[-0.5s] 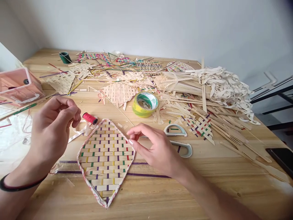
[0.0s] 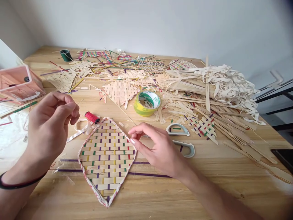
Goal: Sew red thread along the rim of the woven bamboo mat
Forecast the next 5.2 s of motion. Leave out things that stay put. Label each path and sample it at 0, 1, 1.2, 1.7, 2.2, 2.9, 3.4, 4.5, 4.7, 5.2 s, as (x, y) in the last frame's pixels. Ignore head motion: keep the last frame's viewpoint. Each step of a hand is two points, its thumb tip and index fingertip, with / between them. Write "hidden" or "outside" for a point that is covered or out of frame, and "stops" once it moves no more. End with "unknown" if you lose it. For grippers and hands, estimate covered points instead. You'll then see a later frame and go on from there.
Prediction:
red thread spool: (92, 117) (92, 117) (92, 121) (98, 123) (95, 109) (102, 115) (100, 105) (110, 95) stops
left hand: (77, 106)/(74, 105) (99, 118)/(97, 123) (102, 123)/(104, 124) (102, 123)/(107, 122) (100, 120)/(104, 118) (96, 116)/(97, 123) (91, 113)/(92, 120) (77, 102)/(75, 115) (76, 102)/(74, 115) (68, 98)/(70, 106)
right hand: (132, 137)/(130, 137) (146, 120)/(143, 120) (146, 120)/(144, 119) (147, 123)/(145, 124) (144, 127)/(142, 128) (149, 118)/(149, 114) (155, 114)/(155, 111) (157, 119)/(153, 110) (156, 119)/(151, 111) (156, 120)/(152, 113)

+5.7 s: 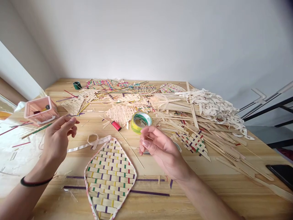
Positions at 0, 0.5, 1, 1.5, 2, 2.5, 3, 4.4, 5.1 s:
red thread spool: (116, 126) (116, 126) (119, 129) (127, 129) (131, 135) (129, 140) (129, 148) stops
left hand: (77, 119)/(78, 124) (71, 117)/(69, 121) (68, 117)/(63, 124) (73, 117)/(69, 127) (69, 117)/(65, 126) (66, 117)/(59, 124) (58, 115)/(51, 121) (66, 117)/(65, 111) (129, 177)/(133, 160)
right hand: (144, 140)/(142, 134) (140, 140)/(137, 137) (147, 131)/(146, 127) (158, 122)/(159, 118) (162, 121)/(166, 116) (166, 119)/(167, 114) (169, 118)/(171, 112) (158, 125)/(159, 122) (133, 153)/(133, 148)

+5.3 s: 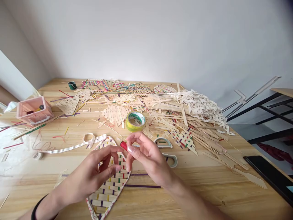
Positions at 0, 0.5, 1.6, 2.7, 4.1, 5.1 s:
red thread spool: (124, 145) (124, 145) (124, 145) (126, 160) (136, 200) (135, 123)
left hand: (120, 164)/(125, 156) (122, 163)/(123, 176) (119, 161)/(120, 168) (93, 134)/(92, 141) (125, 206)/(142, 212) (129, 116)/(124, 116)
right hand: (128, 147)/(127, 142) (120, 157)/(120, 151) (123, 156)/(122, 149) (137, 133)/(137, 131) (135, 135)/(136, 131) (155, 104)/(157, 100)

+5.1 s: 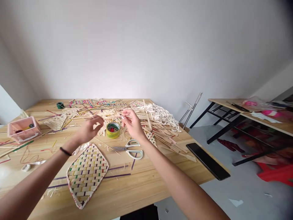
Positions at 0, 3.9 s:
left hand: (108, 125)/(105, 126) (95, 200)/(97, 189)
right hand: (122, 116)/(124, 113) (131, 159)/(130, 154)

